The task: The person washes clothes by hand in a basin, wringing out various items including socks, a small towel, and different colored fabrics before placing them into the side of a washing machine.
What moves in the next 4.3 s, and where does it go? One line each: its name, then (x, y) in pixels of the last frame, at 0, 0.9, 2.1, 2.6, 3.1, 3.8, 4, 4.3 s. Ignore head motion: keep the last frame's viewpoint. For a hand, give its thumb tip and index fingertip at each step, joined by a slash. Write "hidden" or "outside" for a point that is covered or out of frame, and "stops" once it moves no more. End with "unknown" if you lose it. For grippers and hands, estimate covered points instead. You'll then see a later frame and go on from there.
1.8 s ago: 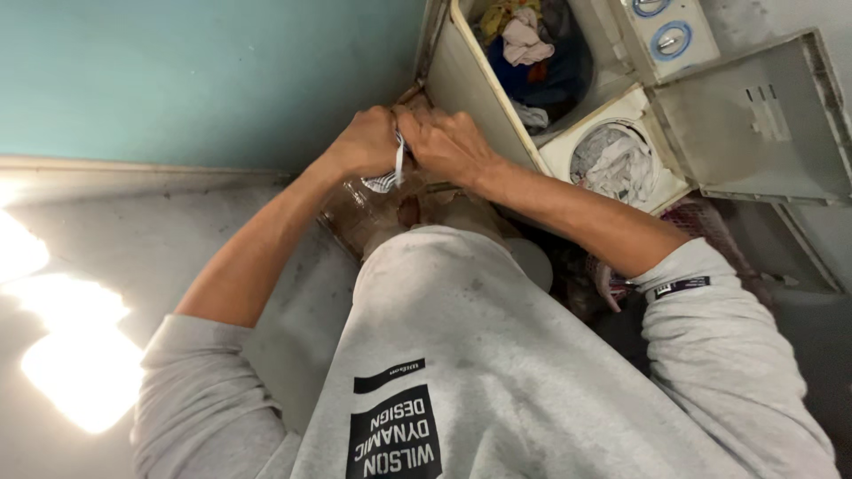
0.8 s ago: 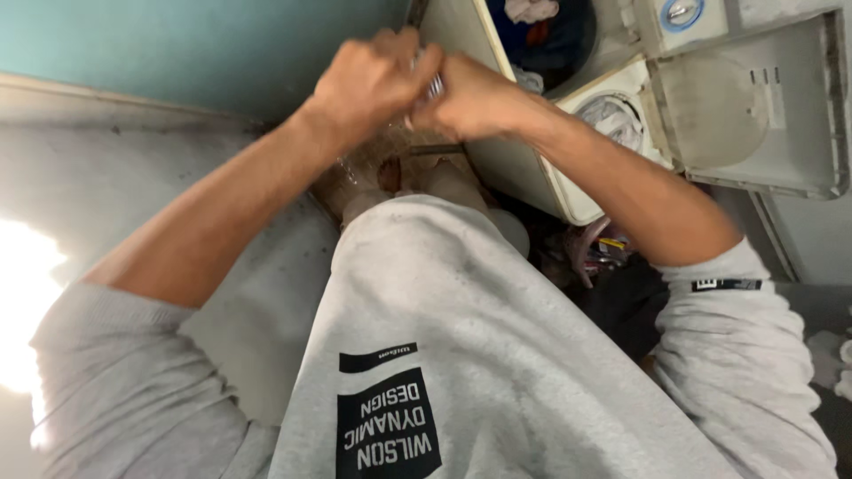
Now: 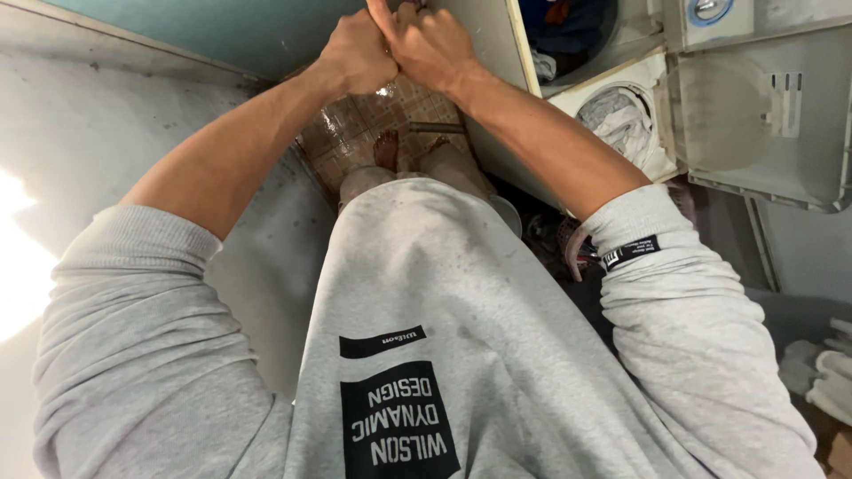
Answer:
black-and-white striped garment: hidden outside (612, 4) stops
white sock: hidden hidden (762, 47) (680, 27) (606, 79) hidden hidden hidden
left hand: (390, 62)/(392, 35) (338, 132)/(316, 110) (718, 90)/(736, 36) outside (544, 86)/(589, 46) (415, 56)/(401, 43) (401, 58)/(393, 50) (401, 60)/(399, 56)
right hand: (399, 36)/outside (545, 70)/(597, 36) (797, 81)/(842, 29) (760, 52)/(674, 18) (536, 128)/(522, 90) (423, 36)/outside (408, 37)/(402, 1) (405, 30)/outside

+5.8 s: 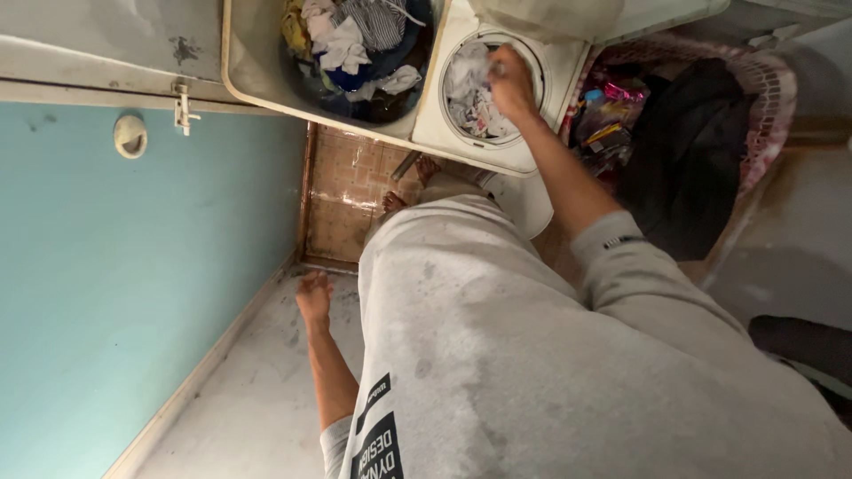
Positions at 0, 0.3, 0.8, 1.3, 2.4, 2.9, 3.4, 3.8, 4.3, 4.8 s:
small light grey printed shirt: (474, 73) (489, 70) (441, 34) (354, 38) (269, 205) (263, 180) (219, 225) (224, 208) (267, 218) (284, 227)
left hand: (322, 274)/(320, 271) (340, 201)/(327, 190) (374, 85)/(354, 13) (219, 82)/(204, 89) (132, 256)/(139, 255) (115, 211)/(122, 225) (223, 222)/(160, 202) (136, 242)/(92, 214) (351, 206)/(287, 179) (266, 230)/(246, 210)
right hand: (489, 66)/(491, 56) (529, 38)/(521, 37) (484, 26)/outside outside (359, 95)/(356, 78) unknown

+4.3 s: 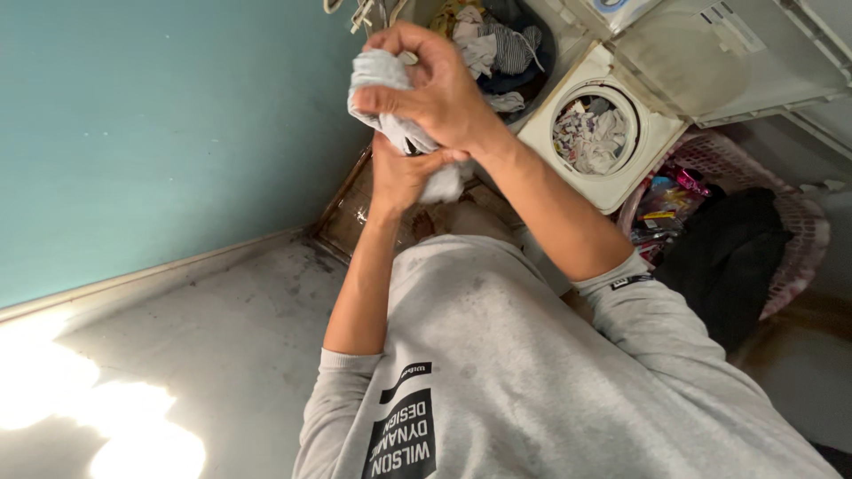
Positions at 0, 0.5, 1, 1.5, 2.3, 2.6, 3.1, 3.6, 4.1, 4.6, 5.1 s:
small light grey printed shirt: (399, 117) (404, 137) (429, 155) (444, 181) (438, 177) (436, 195) (388, 141) (375, 154) (370, 159) (380, 159) (499, 60)
left hand: (461, 155)/(420, 104) (387, 131)/(393, 98) (402, 171)/(400, 143) (406, 158)/(410, 137) (393, 137)/(389, 136) (427, 170)/(431, 149) (375, 164)/(371, 145) (379, 178)/(377, 170) (379, 184)/(369, 184) (387, 179)/(372, 153) (352, 256)/(329, 240)
right hand: (369, 111)/(379, 80) (423, 175)/(425, 158) (453, 172)/(431, 126) (433, 211)/(413, 154) (453, 100)/(368, 157) (435, 224)/(392, 208) (397, 151)/(388, 115) (380, 135)/(368, 126) (371, 135)/(369, 132) (391, 136)/(374, 122) (489, 121)/(524, 82)

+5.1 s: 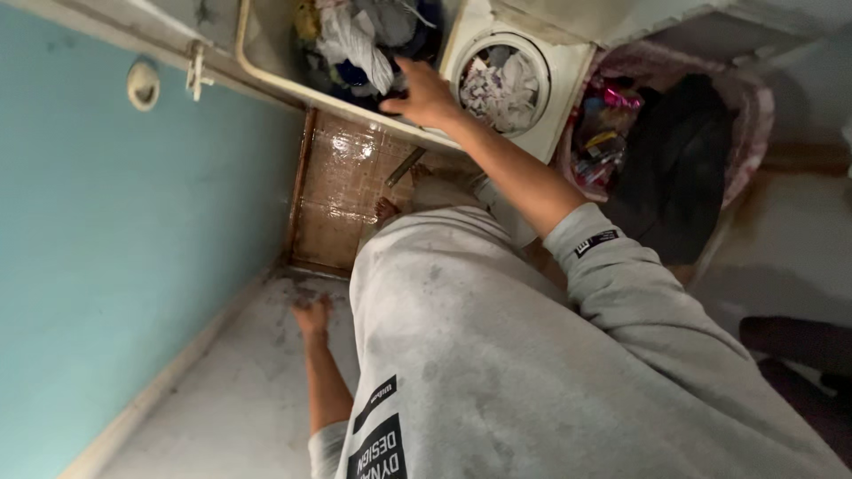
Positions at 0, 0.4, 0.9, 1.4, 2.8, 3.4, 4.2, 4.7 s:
white cloth with colorful print: hidden (512, 79) (509, 89) (550, 62) (322, 197) (340, 216) (328, 225) hidden
left hand: (322, 291)/(293, 285) (332, 303)/(317, 298) (324, 229)/(317, 225) (462, 151)/(426, 81) (366, 200)/(259, 177) (321, 218)/(313, 193) (302, 213)/(295, 204) (306, 228)/(305, 220)
right hand: (385, 110)/(402, 54) (502, 126)/(497, 104) (534, 81)/(535, 83) (587, 48)/(585, 49) (343, 219)/(309, 152) (370, 241)/(335, 192) (331, 221)/(318, 201) (290, 201)/(264, 191)

